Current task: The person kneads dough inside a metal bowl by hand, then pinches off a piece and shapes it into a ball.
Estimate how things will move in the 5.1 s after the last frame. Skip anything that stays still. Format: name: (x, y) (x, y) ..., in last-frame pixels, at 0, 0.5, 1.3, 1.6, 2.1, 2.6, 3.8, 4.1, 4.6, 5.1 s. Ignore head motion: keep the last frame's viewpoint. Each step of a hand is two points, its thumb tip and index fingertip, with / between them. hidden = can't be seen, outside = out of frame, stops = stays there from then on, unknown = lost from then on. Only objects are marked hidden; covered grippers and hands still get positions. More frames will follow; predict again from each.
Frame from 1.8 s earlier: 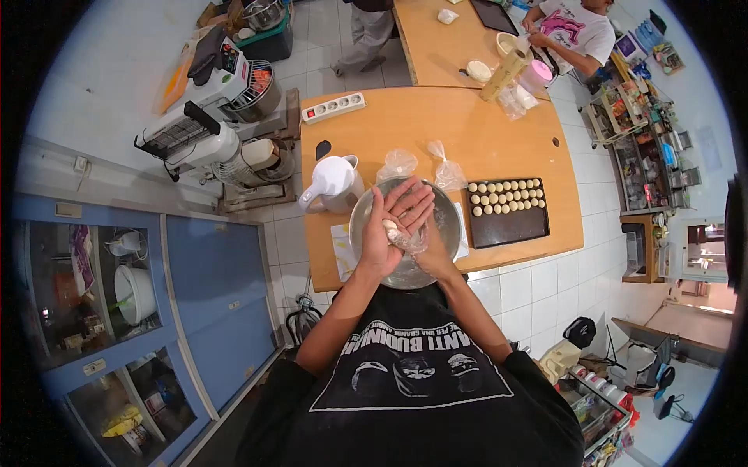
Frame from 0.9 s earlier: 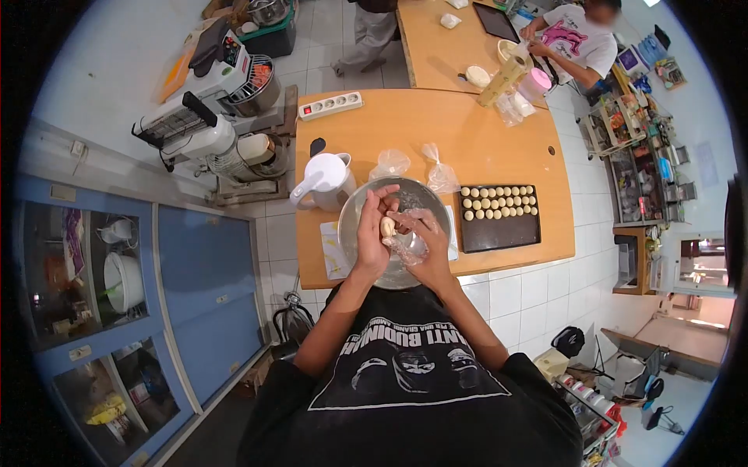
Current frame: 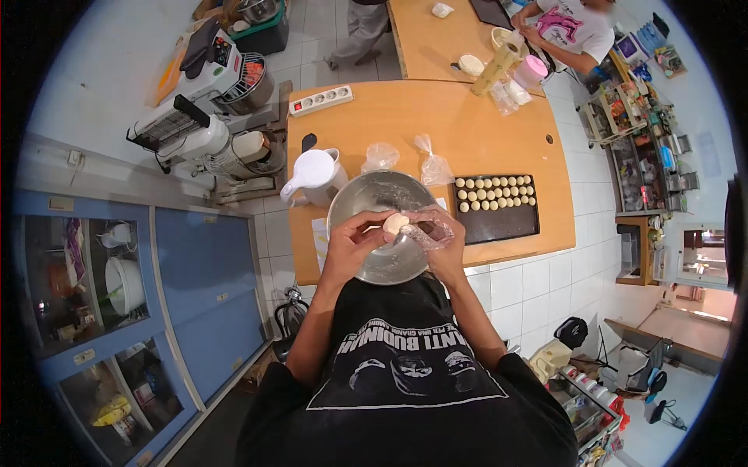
small round piece of pale dough: (396, 223) (395, 204) (394, 214) (402, 228) (414, 213) (413, 231) (413, 238) (409, 234) (411, 236) (404, 231)
left hand: (393, 236)/(392, 212) (389, 215)/(386, 195) (395, 222)/(390, 206) (401, 235)/(400, 215) (411, 220)/(406, 205) (412, 237)/(409, 224) (409, 244)/(400, 218) (408, 242)/(407, 231) (409, 245)/(408, 237) (406, 240)/(403, 230)
right hand: (406, 231)/(407, 218) (400, 218)/(404, 208) (406, 228)/(406, 218) (413, 232)/(416, 225) (433, 230)/(425, 206) (432, 240)/(421, 221) (423, 242)/(418, 227) (421, 240)/(418, 223) (422, 238)/(415, 227) (420, 235)/(408, 220)

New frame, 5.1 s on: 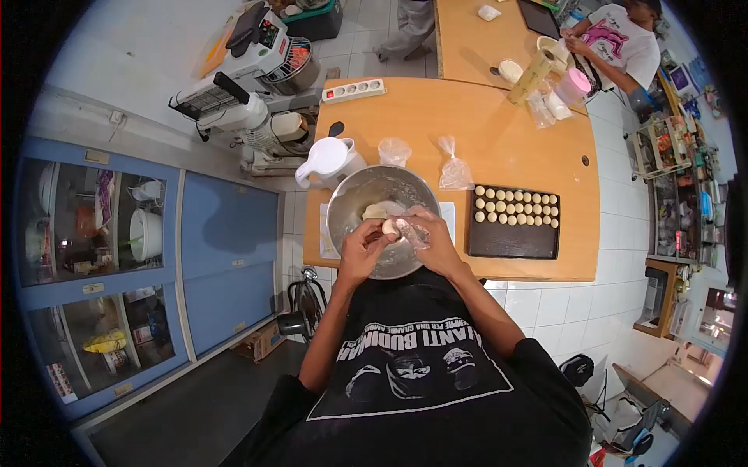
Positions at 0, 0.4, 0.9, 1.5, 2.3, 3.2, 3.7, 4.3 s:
small round piece of pale dough: (392, 228) (387, 230) (393, 232) (390, 233) (393, 239) (376, 222) (390, 235) (383, 234)
left hand: (392, 237)/(393, 226) (383, 234)/(384, 228) (386, 232)/(392, 227) (387, 230)/(391, 227) (389, 238)/(389, 233) (374, 220)/(373, 212) (389, 247)/(388, 225) (379, 238)/(386, 227)
right hand: (407, 234)/(395, 217) (407, 246)/(387, 223) (412, 243)/(394, 222) (407, 244)/(393, 224) (413, 245)/(399, 227) (390, 244)/(386, 215) (402, 238)/(393, 224) (399, 238)/(393, 226)

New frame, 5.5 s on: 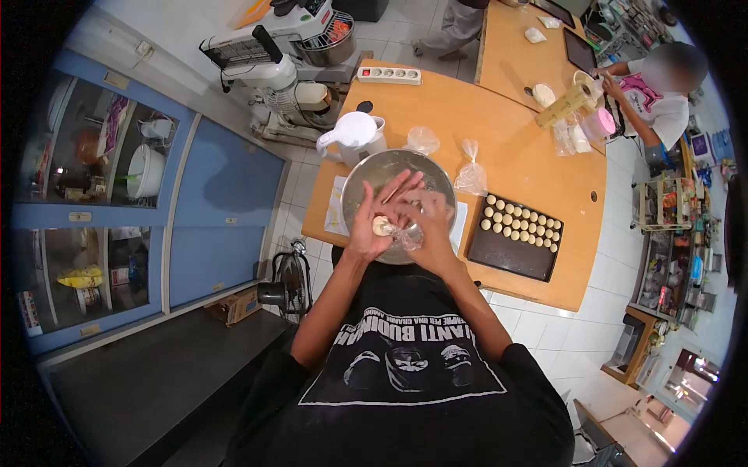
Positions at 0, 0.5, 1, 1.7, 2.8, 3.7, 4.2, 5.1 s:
small round piece of pale dough: (381, 225) (407, 239) (405, 234) (402, 228) (394, 227) (388, 217) (376, 214) (392, 210)
left hand: (363, 181)/(409, 171) (389, 189)/(432, 185) (358, 196)/(402, 181) (365, 181)/(416, 179) (365, 183)/(417, 174) (355, 170)/(410, 153) (339, 166)/(400, 148) (361, 165)/(412, 154)
right hand: (396, 229)/(399, 209) (406, 197)/(418, 165) (375, 201)/(399, 166) (413, 166)/(412, 156) (407, 232)/(403, 214) (393, 234)/(389, 202) (381, 242)/(374, 208) (387, 232)/(380, 202)

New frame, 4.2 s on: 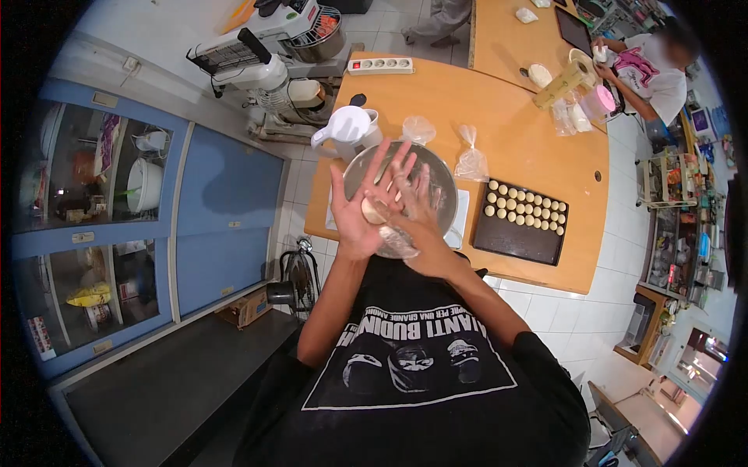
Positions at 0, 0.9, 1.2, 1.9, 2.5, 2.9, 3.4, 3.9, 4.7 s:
small round piece of pale dough: (373, 210) (389, 205) (379, 203) (373, 212) (375, 225) (383, 231) (404, 207) (393, 211) (394, 204)
left hand: (331, 164)/(392, 141) (353, 162)/(405, 146) (344, 162)/(396, 144) (343, 167)/(390, 146) (348, 179)/(398, 169) (351, 187)/(403, 185) (400, 224)/(397, 206) (392, 227)/(393, 205) (394, 214)/(396, 197)
right hand: (381, 239)/(370, 204) (386, 227)/(377, 198) (380, 237)/(374, 197) (380, 242)/(369, 206) (397, 233)/(380, 206) (397, 235)/(392, 213) (410, 210)/(410, 199) (401, 214)/(400, 204) (408, 211)/(408, 198)

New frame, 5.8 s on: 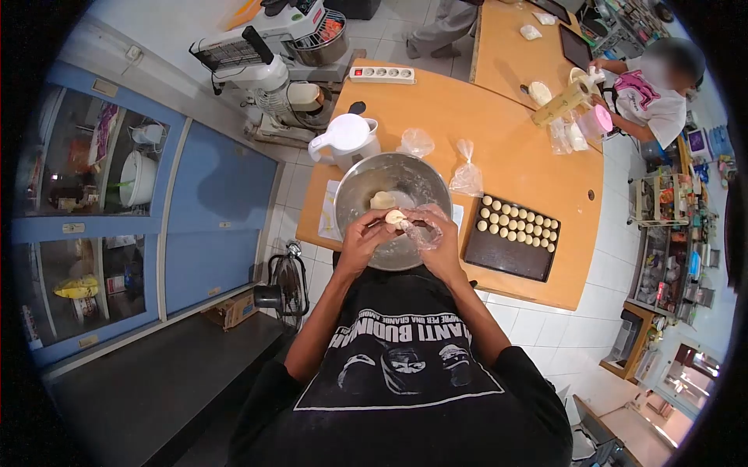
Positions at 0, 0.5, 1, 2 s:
small round piece of pale dough: (396, 218) (398, 221) (394, 234) (387, 231)
left hand: (394, 229)/(395, 214) (398, 230)/(397, 217) (388, 240)/(400, 227) (378, 227)/(394, 221)
right hand: (408, 230)/(406, 213) (410, 229)/(407, 221) (401, 245)/(397, 223) (402, 241)/(399, 225)

